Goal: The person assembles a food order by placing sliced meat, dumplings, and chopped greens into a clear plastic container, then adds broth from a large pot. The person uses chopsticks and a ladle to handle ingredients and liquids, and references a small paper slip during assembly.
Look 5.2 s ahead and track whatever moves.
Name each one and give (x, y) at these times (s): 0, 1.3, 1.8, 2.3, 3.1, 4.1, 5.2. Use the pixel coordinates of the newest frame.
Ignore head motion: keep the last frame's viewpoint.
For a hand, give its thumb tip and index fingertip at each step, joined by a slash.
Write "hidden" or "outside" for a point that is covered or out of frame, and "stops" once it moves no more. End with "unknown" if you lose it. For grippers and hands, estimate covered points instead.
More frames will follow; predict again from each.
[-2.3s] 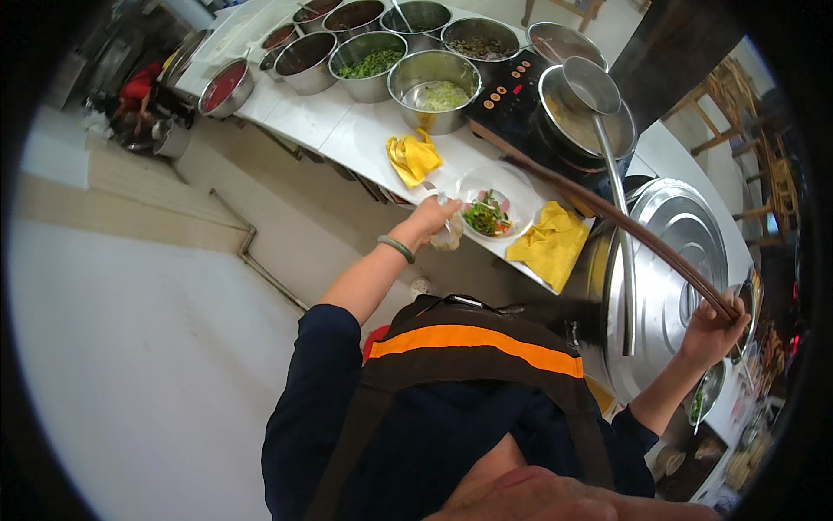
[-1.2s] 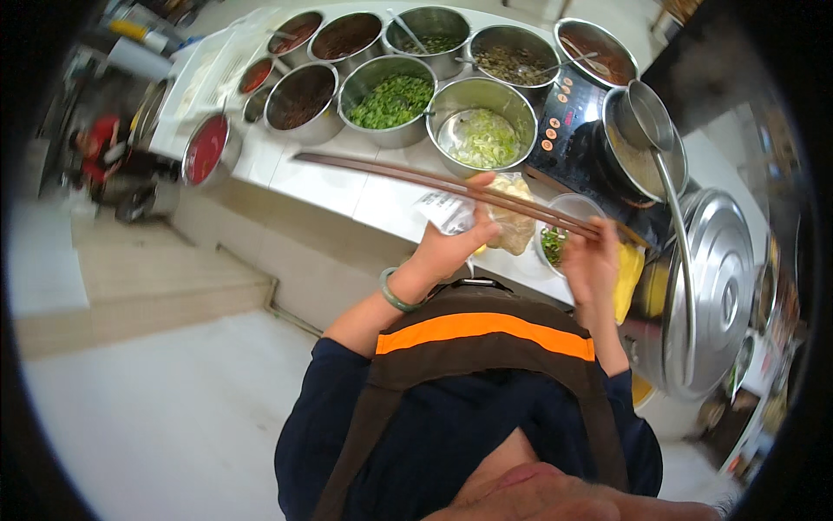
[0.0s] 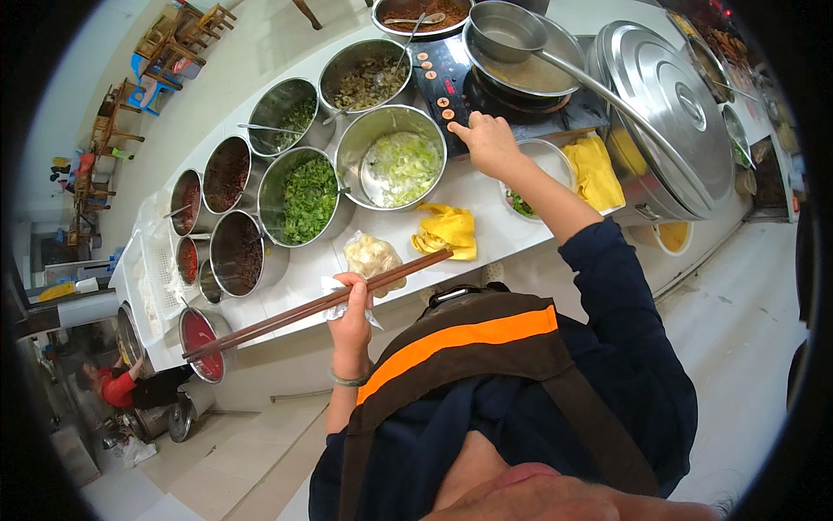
long wooden chopsticks: (319, 305) (337, 264) (336, 274) (351, 265) (348, 274) (371, 244) (392, 238)
small plastic bag of dumplings: (375, 263) (425, 245) (408, 264) (420, 262) (415, 270) (433, 260) (453, 270)
white paper slip: (341, 297) (374, 264) (363, 276) (374, 272) (369, 286) (390, 252) (414, 254)
long-handled steel ladle: (586, 81) (586, 81) (590, 95) (618, 96) (597, 101) (645, 217) (635, 255)
left hand: (360, 284)/(360, 282) (405, 267)/(405, 267) (389, 274)/(389, 276) (402, 268)/(402, 269) (393, 272)/(394, 274) (416, 256)/(417, 257) (442, 261)/(439, 264)
right hand: (474, 142)/(460, 132) (536, 180)/(533, 156) (639, 153)/(642, 156) (666, 152)/(666, 131) (650, 157)/(651, 159) (677, 326)/(683, 306) (671, 348)/(680, 331)

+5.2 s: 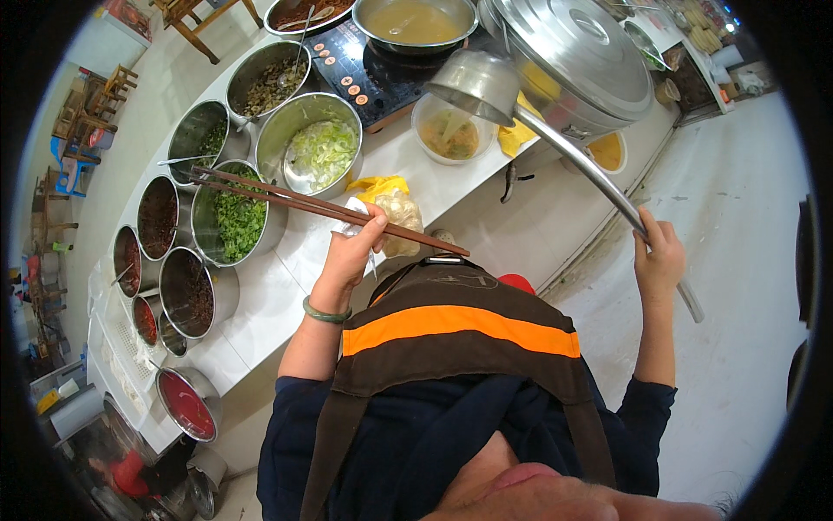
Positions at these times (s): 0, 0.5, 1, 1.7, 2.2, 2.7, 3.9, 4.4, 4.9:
long wooden chopsticks: (329, 210) (319, 213) (295, 247) (298, 241) (312, 217) (325, 205) (331, 216) (419, 185) (531, 120)
small plastic bag of dumplings: (398, 223) (390, 219) (360, 234) (363, 230) (381, 218) (397, 220) (396, 223) (465, 187) (535, 135)
white paper slip: (355, 219) (347, 218) (313, 248) (318, 243) (333, 220) (350, 214) (339, 221) (411, 180) (536, 132)
long-handled steel ladle: (573, 156) (578, 72) (525, 24) (513, 36) (569, 88) (575, 151) (655, 199) (670, 189) (623, 160)
left hand: (384, 217)/(383, 221) (375, 217)/(375, 221) (341, 239)/(342, 239) (345, 235)/(345, 235) (365, 216)/(365, 218) (384, 214)/(381, 220) (368, 221)/(366, 224) (433, 178)/(429, 178) (533, 116)/(526, 120)
right hand: (642, 230)/(645, 210) (640, 145)/(643, 119) (574, 53)/(563, 32) (588, 83)/(579, 74) (648, 179)/(644, 157) (641, 238)/(646, 215) (614, 276)/(606, 269) (644, 202)/(642, 203) (591, 179)/(588, 181)

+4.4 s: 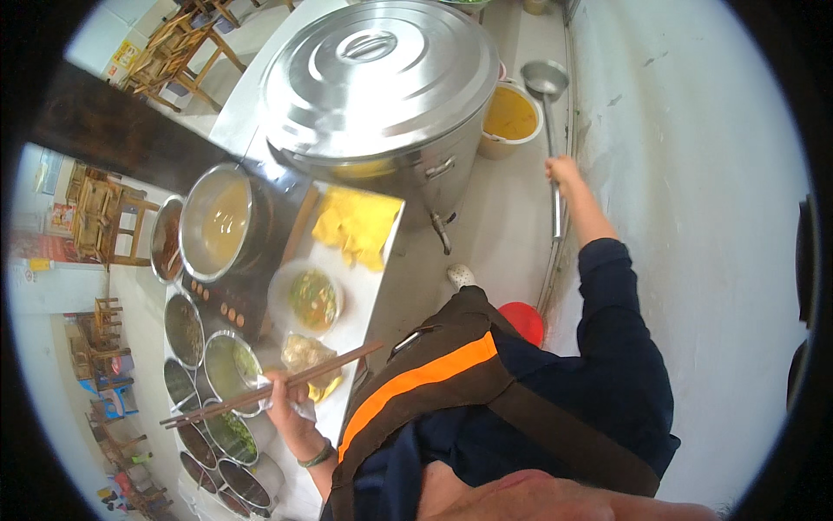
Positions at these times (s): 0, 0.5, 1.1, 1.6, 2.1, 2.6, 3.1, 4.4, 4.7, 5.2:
long wooden chopsticks: (273, 387) (321, 263) (324, 242) (284, 280) (262, 316) (248, 277) (239, 245) (244, 170) (227, 116) (202, 150)
small plastic bag of dumplings: (308, 358) (367, 217) (372, 197) (332, 236) (304, 280) (282, 318) (290, 365) (299, 355) (257, 295) (250, 266)
white paper slip: (267, 388) (327, 275) (324, 242) (294, 276) (295, 313) (241, 337) (270, 387) (277, 382) (227, 317) (215, 275)
long-handled steel ladle: (549, 141) (504, 150) (505, 165) (491, 140) stops
left hand: (279, 376)/(280, 374) (321, 257)/(320, 262) (339, 237)/(338, 245) (317, 258)/(319, 264) (320, 300)/(321, 297) (258, 319)/(261, 315) (269, 366)/(272, 364) (287, 368)/(286, 363) (230, 297)/(235, 301) (226, 258)/(230, 263)
right hand: (546, 162)/(547, 163) (499, 165)/(499, 168) (501, 180)/(511, 182) (480, 209)/(479, 208) (353, 305)/(323, 280) (311, 189)/(320, 197) (276, 252)/(279, 254) (280, 238)/(294, 236) (260, 149)/(273, 153) (248, 161)/(246, 157)

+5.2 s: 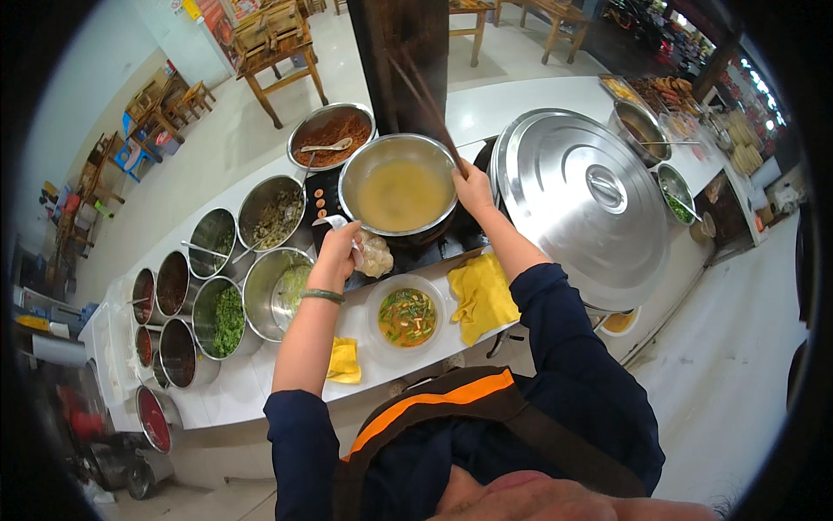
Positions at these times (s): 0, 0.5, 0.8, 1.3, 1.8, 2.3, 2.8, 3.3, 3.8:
long wooden chopsticks: (429, 111) (470, 111) (480, 111) (484, 111) (481, 118) (478, 127) (470, 118) (437, 108) (435, 130)
small plastic bag of dumplings: (372, 254) (361, 293) (286, 380) (272, 380) stops
white paper slip: (333, 223) (318, 271) (255, 372) (243, 383) (137, 428) (254, 357) (292, 328) (297, 297) (323, 252)
steel broth basin: (400, 185) (404, 184) (400, 184) (397, 187) (402, 184) (386, 201) (399, 190) (404, 179) (397, 185)
left hand: (358, 221)/(356, 229) (345, 273)/(346, 267) (275, 367)/(275, 360) (251, 379)/(239, 372) (150, 415)/(143, 404) (286, 377)/(289, 348) (317, 346)/(319, 328) (322, 303)/(323, 291) (343, 248)/(342, 238)
right hand: (456, 169)/(455, 161) (471, 159)/(471, 160) (477, 161)/(479, 170) (481, 172)/(483, 171) (493, 189)/(493, 182) (468, 204)/(467, 208) (480, 170)/(487, 162) (466, 156)/(473, 151) (460, 176)/(463, 172)

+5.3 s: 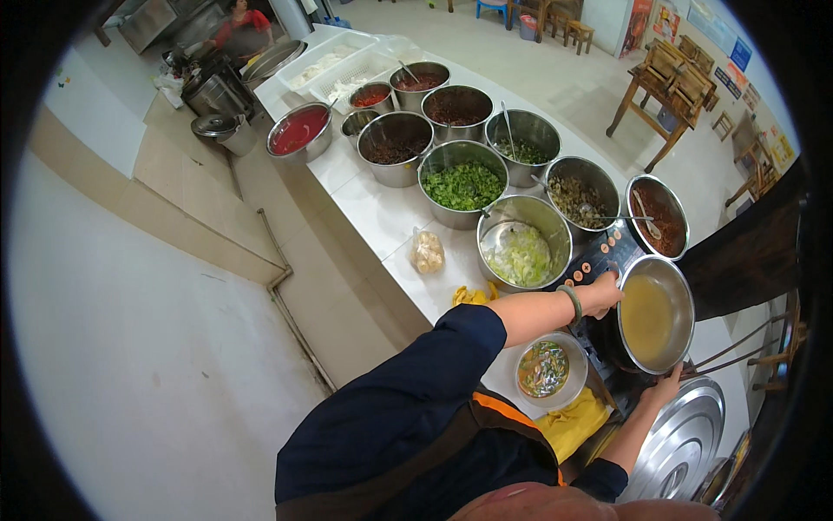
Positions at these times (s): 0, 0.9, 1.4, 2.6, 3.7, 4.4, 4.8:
long wooden chopsticks: (729, 356) (696, 433) (644, 499) outside (673, 486) (672, 486) (657, 464)
white paper slip: (612, 271) (616, 298) (567, 338) (516, 414) (509, 417) (510, 412) (568, 337)
steel broth basin: (653, 315) (655, 353) (608, 401) (576, 458) (583, 447) (580, 446) (610, 398)
left hand: (626, 297)/(622, 286) (621, 329)/(622, 315) (572, 370)/(576, 360) (523, 436)/(522, 431) (520, 436)/(515, 436) (518, 433)/(515, 430) (571, 367)/(580, 350)
right hand: (679, 364)/(677, 359) (675, 427)/(674, 413) (622, 479)/(632, 466) (603, 513)/(614, 500) (633, 488)/(642, 472) (632, 490)/(635, 473) (625, 461)/(628, 449)

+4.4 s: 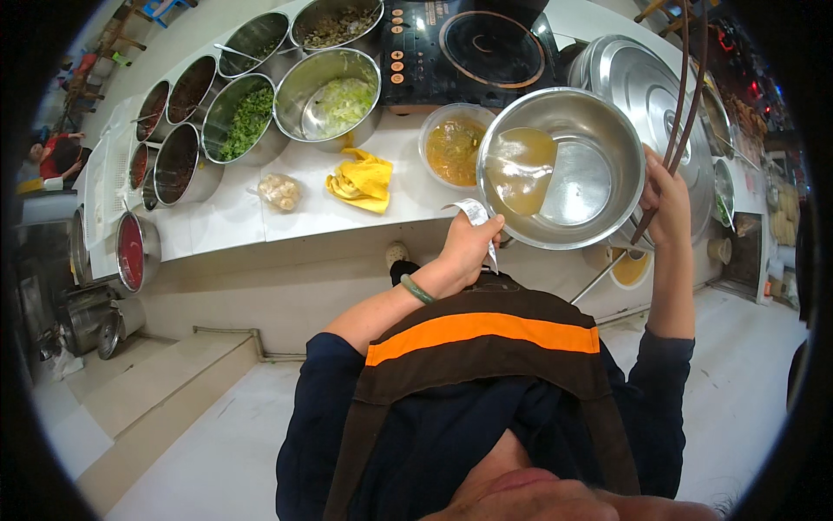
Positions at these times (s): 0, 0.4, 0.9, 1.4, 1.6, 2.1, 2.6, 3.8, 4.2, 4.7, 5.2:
long wooden chopsticks: (682, 124) (646, 123) (588, 46) (577, 133) (595, 191) (652, 265) (658, 274) (750, 243) (758, 222) (765, 208) (767, 219)
white paper slip: (472, 212) (434, 107) (409, 31) (551, 174) (600, 234) (642, 290) (648, 299) (748, 261) (756, 234) (763, 220) (765, 229)
long-handled steel ladle: (603, 274) (603, 274) (603, 274) (603, 274) (603, 274) (603, 274) (630, 273) hidden hidden hidden (779, 245)
steel broth basin: (561, 169) (533, 109) (504, 41) (513, 34) (513, 34) (513, 34) (513, 34) hidden hidden hidden hidden
left hand: (502, 219)/(496, 219) (467, 123)/(459, 104) (430, 43)/(425, 40) (560, 206)/(572, 183) (598, 262)/(607, 254) (637, 298)/(642, 300) (644, 310)/(647, 310) (747, 265)/(749, 266) (755, 239)/(756, 237) (763, 224)/(764, 223) (765, 234)/(765, 229)
right hand: (652, 159)/(636, 145) (616, 146)/(606, 135) (566, 69)/(554, 78) (566, 211)/(558, 215) (577, 266)/(570, 265) (568, 305)/(564, 314) (573, 283)/(566, 278) (684, 322)/(680, 320) (741, 275)/(740, 276) (763, 269)/(764, 275) (763, 263)/(765, 271)

